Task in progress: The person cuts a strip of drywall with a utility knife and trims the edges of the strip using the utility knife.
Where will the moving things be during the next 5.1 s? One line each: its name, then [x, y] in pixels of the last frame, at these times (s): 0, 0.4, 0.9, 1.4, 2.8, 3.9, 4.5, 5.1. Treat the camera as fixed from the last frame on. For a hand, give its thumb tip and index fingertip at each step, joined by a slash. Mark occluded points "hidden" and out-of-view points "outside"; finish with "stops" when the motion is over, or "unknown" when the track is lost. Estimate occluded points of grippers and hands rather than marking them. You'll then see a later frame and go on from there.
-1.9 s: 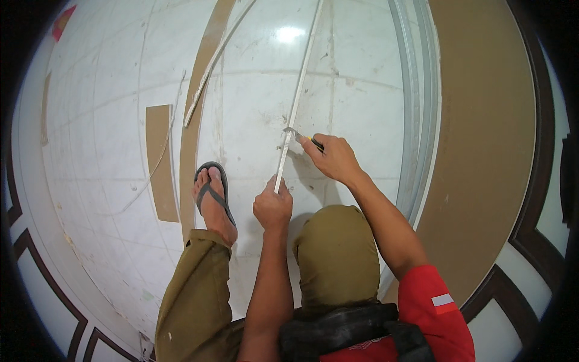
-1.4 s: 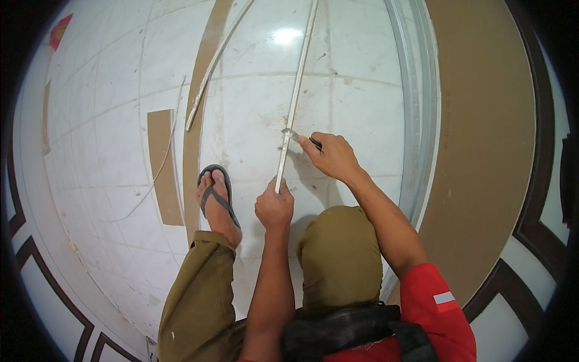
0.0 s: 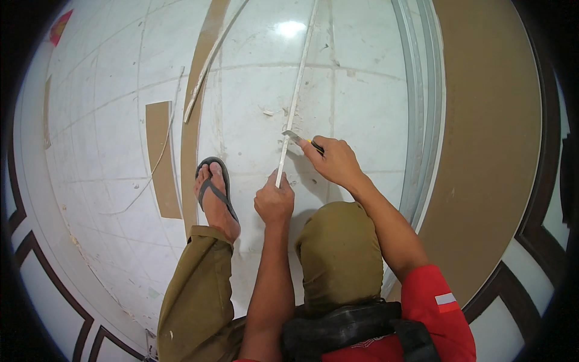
yellow and black utility knife: [308, 143] [305, 150] [306, 143] [303, 152] [307, 159] [304, 155] [318, 95] [314, 130]
right hand: [304, 144]/[319, 158] [301, 148]/[317, 162] [302, 145]/[316, 159] [299, 155]/[314, 166] [301, 162]/[316, 173] [300, 161]/[317, 170] [310, 96]/[320, 112] [304, 130]/[321, 144]

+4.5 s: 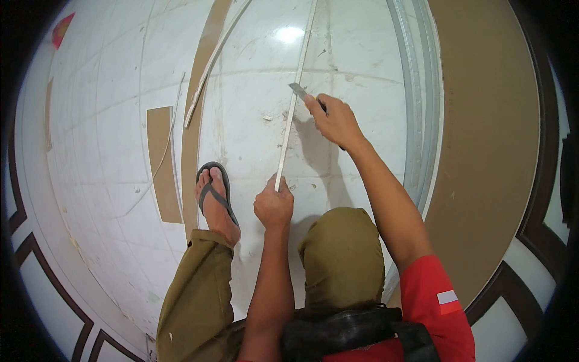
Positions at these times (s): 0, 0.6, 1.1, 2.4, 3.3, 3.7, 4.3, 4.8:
yellow and black utility knife: [315, 100] [311, 134] [311, 127] [305, 141] [311, 96] [368, 154] [374, 201] [378, 223]
long wide drywall strip: [292, 109] [292, 105] [293, 107] [294, 106] [296, 96] [299, 89] [323, 83] [330, 99]
left hand: [283, 180]/[277, 175] [282, 181]/[276, 177] [283, 181]/[277, 176] [284, 181]/[277, 175] [281, 182]/[276, 180] [276, 182]/[267, 173] [297, 188]/[270, 162] [276, 105]/[236, 91]
right hand: [307, 101]/[317, 117] [301, 135]/[318, 149] [300, 130]/[320, 146] [288, 164]/[312, 149] [291, 102]/[315, 104] [356, 153]/[359, 157] [366, 202]/[364, 203] [378, 215]/[377, 214]

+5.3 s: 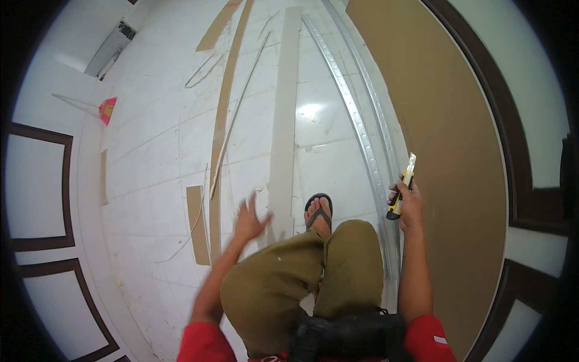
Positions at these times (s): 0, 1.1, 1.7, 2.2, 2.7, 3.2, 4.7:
yellow and black utility knife: [403, 187] [352, 137] [371, 154] [370, 157] [301, 156] [294, 151] [294, 156]
long wide drywall strip: [282, 163] [270, 169] [282, 136] [274, 160] [275, 186] [275, 189] [275, 192]
left hand: [268, 214]/[249, 193] [270, 250]/[264, 244] [280, 262]/[271, 260] [277, 234]/[271, 232] [279, 242]/[274, 234] stops
right hand: [399, 180]/[398, 175] [344, 133]/[345, 133] [363, 162]/[365, 160] [366, 158]/[368, 160] [298, 155]/[303, 159] [286, 153]/[302, 161] [285, 158]/[302, 166]

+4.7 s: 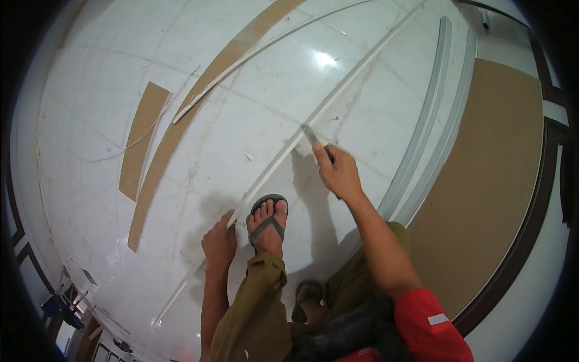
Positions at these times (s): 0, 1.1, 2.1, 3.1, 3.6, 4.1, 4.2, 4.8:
yellow and black utility knife: [325, 150] [280, 199] [291, 174] [365, 155] [318, 124] [334, 154] [366, 190] [383, 230]
long wide drywall strip: [269, 175] [255, 181] [253, 170] [291, 146] [301, 145] [326, 138] [331, 122] [373, 114]
left hand: [232, 226]/[231, 211] [235, 227]/[233, 212] [240, 208]/[238, 195] [238, 207]/[236, 196] [240, 205]/[237, 195] [240, 201]/[235, 192] [235, 197]/[228, 194] [223, 201]/[215, 200]
right hand: [314, 147]/[323, 167] [283, 208]/[279, 194] [290, 184]/[293, 165] [358, 158]/[363, 151] [308, 124]/[317, 132] [326, 155]/[334, 160] [355, 188]/[357, 196] [381, 221]/[378, 223]

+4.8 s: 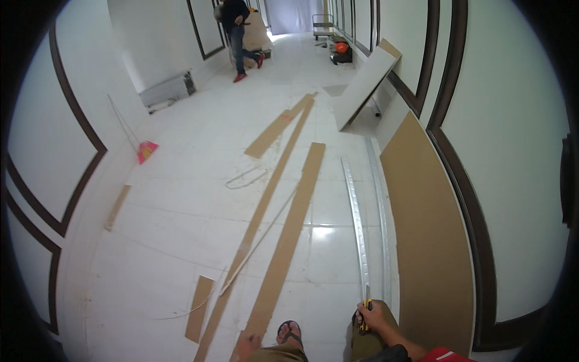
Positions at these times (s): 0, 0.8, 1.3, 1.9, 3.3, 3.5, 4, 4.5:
yellow and black utility knife: [365, 310] [361, 309] [369, 316] [376, 317] [370, 315] [375, 309] [359, 321] [373, 317]
long wide drywall strip: [282, 258] [257, 326] stops
left hand: [260, 336]/[255, 338] outside outside outside unknown
right hand: [359, 306]/[359, 308] [356, 304]/[355, 309] [364, 311]/[363, 312] [370, 310]/[369, 312] [369, 302]/[368, 303] [370, 299]/[369, 302] [357, 309]/[357, 311] [365, 308]/[365, 309]

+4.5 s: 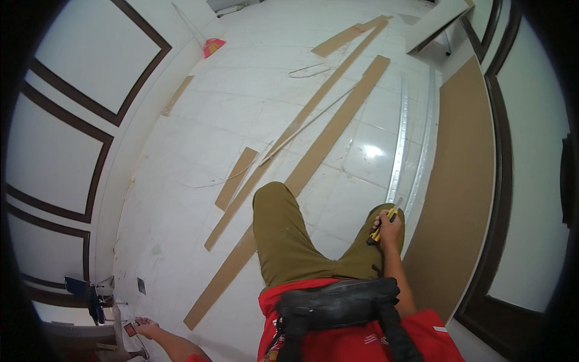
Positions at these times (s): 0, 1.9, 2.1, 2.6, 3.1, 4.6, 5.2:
yellow and black utility knife: [384, 224] [398, 233] [399, 235] [399, 236] [401, 231] hidden [396, 231]
long wide drywall strip: [295, 184] [295, 184] [295, 184] [295, 184] [295, 184] [295, 184] [265, 174]
small dark red cigarette pack: [131, 329] [258, 304] [257, 306] [267, 297] [265, 296] [259, 263] [259, 263]
left hand: [128, 327]/[131, 321] [257, 306]/[256, 310] [256, 306]/[254, 311] [251, 298]/[243, 309] [274, 291]/[255, 300] [272, 199]/[272, 198] [276, 214]/[263, 199]
right hand: [380, 211]/[379, 213] [393, 226]/[394, 227] stops

